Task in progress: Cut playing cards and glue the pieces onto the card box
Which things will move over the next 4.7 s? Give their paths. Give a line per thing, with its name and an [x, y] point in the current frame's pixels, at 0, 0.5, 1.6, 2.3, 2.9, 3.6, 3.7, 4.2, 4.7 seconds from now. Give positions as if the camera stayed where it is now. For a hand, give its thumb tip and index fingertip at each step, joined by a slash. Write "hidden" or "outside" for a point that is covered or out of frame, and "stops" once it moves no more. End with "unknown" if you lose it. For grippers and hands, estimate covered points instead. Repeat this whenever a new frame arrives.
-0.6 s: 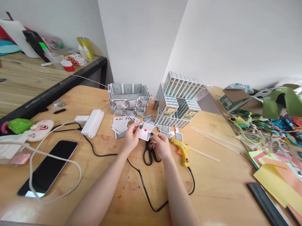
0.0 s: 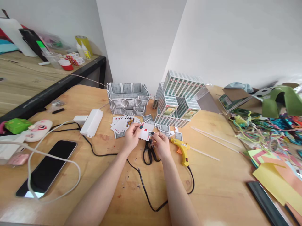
red hearts playing card: [146, 131] [145, 138] [150, 142] [152, 140] [151, 138] [152, 134] [151, 134] [151, 135] [152, 132]
left hand: [141, 128]/[141, 126] [144, 129]/[147, 132] [150, 138]/[151, 139] [152, 137]/[151, 140] [149, 136]/[146, 139] [148, 133]/[147, 135] [148, 134]/[148, 135] [147, 133]/[144, 137] [148, 131]/[149, 129]
right hand: [153, 134]/[155, 138] [153, 136]/[155, 140] [158, 139]/[155, 140] [157, 135]/[157, 132] [155, 136]/[152, 135] [153, 137]/[152, 138] [153, 137]/[153, 138] [152, 137]/[152, 139] [159, 135]/[154, 135]

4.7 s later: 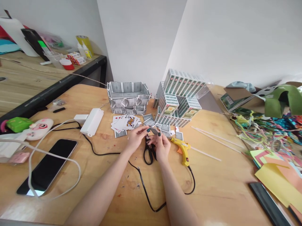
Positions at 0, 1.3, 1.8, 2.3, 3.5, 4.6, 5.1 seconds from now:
narrow cut playing card strip: hidden hidden hidden hidden [134, 142] [140, 140] [143, 139]
left hand: [148, 130]/[149, 128] [148, 132]/[147, 136] [148, 133]/[146, 135] [147, 133]/[145, 136] [134, 142]/[134, 140] [148, 142]/[150, 133] [143, 134]/[144, 139]
right hand: [160, 135]/[155, 134] [153, 135]/[154, 138] [153, 135]/[153, 139] [152, 135]/[153, 139] [154, 134]/[154, 138] [152, 137]/[152, 128] [153, 137]/[152, 132]

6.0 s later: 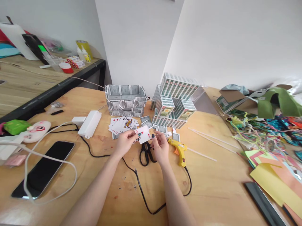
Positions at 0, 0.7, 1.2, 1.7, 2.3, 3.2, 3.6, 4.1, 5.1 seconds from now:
red hearts playing card: [143, 134] [139, 127] [143, 132] [142, 133] [144, 134] [145, 132] [144, 133] stops
right hand: [154, 137]/[154, 134] [181, 164]/[182, 160] [173, 153]/[174, 148] [145, 133]/[144, 133] [144, 137]/[142, 137] [145, 135]/[143, 135] [145, 134]/[142, 139] [142, 137]/[142, 139] [143, 137]/[144, 133]

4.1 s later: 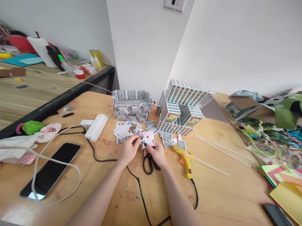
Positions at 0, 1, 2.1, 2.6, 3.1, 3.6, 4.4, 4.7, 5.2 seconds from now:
left hand: [141, 139]/[142, 139] [141, 142]/[142, 141] [142, 143]/[142, 145] [145, 143]/[145, 147] [144, 144]/[143, 147] [144, 142]/[144, 147] [146, 143]/[144, 145] [146, 141]/[144, 147] [146, 144]/[143, 151]
right hand: [146, 144]/[146, 145] [147, 143]/[149, 139] [146, 144]/[149, 137] [148, 144]/[150, 136] [149, 144]/[151, 135] stops

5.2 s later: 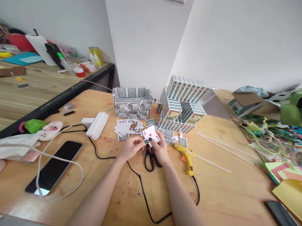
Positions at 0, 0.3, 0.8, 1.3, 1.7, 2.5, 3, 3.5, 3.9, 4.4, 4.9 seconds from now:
red hearts playing card: [151, 134] [149, 139] [150, 139] [150, 137] [151, 136] [148, 138] stops
narrow cut playing card strip: [147, 143] [142, 135] [141, 137] [143, 135] [143, 136] [144, 136] [144, 136] [143, 138] [143, 137] [143, 137] [141, 139]
left hand: [147, 142]/[144, 148] [142, 138]/[143, 139] [143, 139]/[144, 137] [142, 137]/[144, 135] [142, 139]/[142, 139] [141, 139]/[144, 141] [140, 138]/[145, 137] [143, 140]/[143, 137] stops
right hand: [151, 139]/[153, 133] [151, 138]/[151, 136] [149, 138]/[148, 144] [150, 137]/[151, 135] [152, 137]/[157, 134] [150, 138]/[149, 138] [149, 138]/[148, 136] [150, 139]/[149, 136] [150, 139]/[147, 136] [148, 140]/[146, 141] [148, 139]/[146, 142]

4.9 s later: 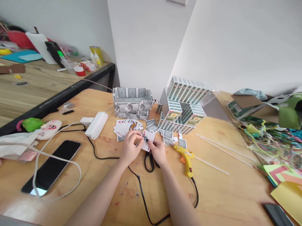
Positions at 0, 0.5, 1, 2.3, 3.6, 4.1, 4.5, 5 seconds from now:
narrow cut playing card strip: [140, 140] [138, 144] hidden hidden [134, 146] [134, 146] hidden hidden
left hand: [142, 139]/[142, 140] [144, 141]/[146, 141] [142, 142]/[147, 141] [139, 137]/[138, 138] [132, 131]/[133, 133] [139, 136]/[141, 134] [141, 139]/[143, 135] [141, 138]/[140, 138]

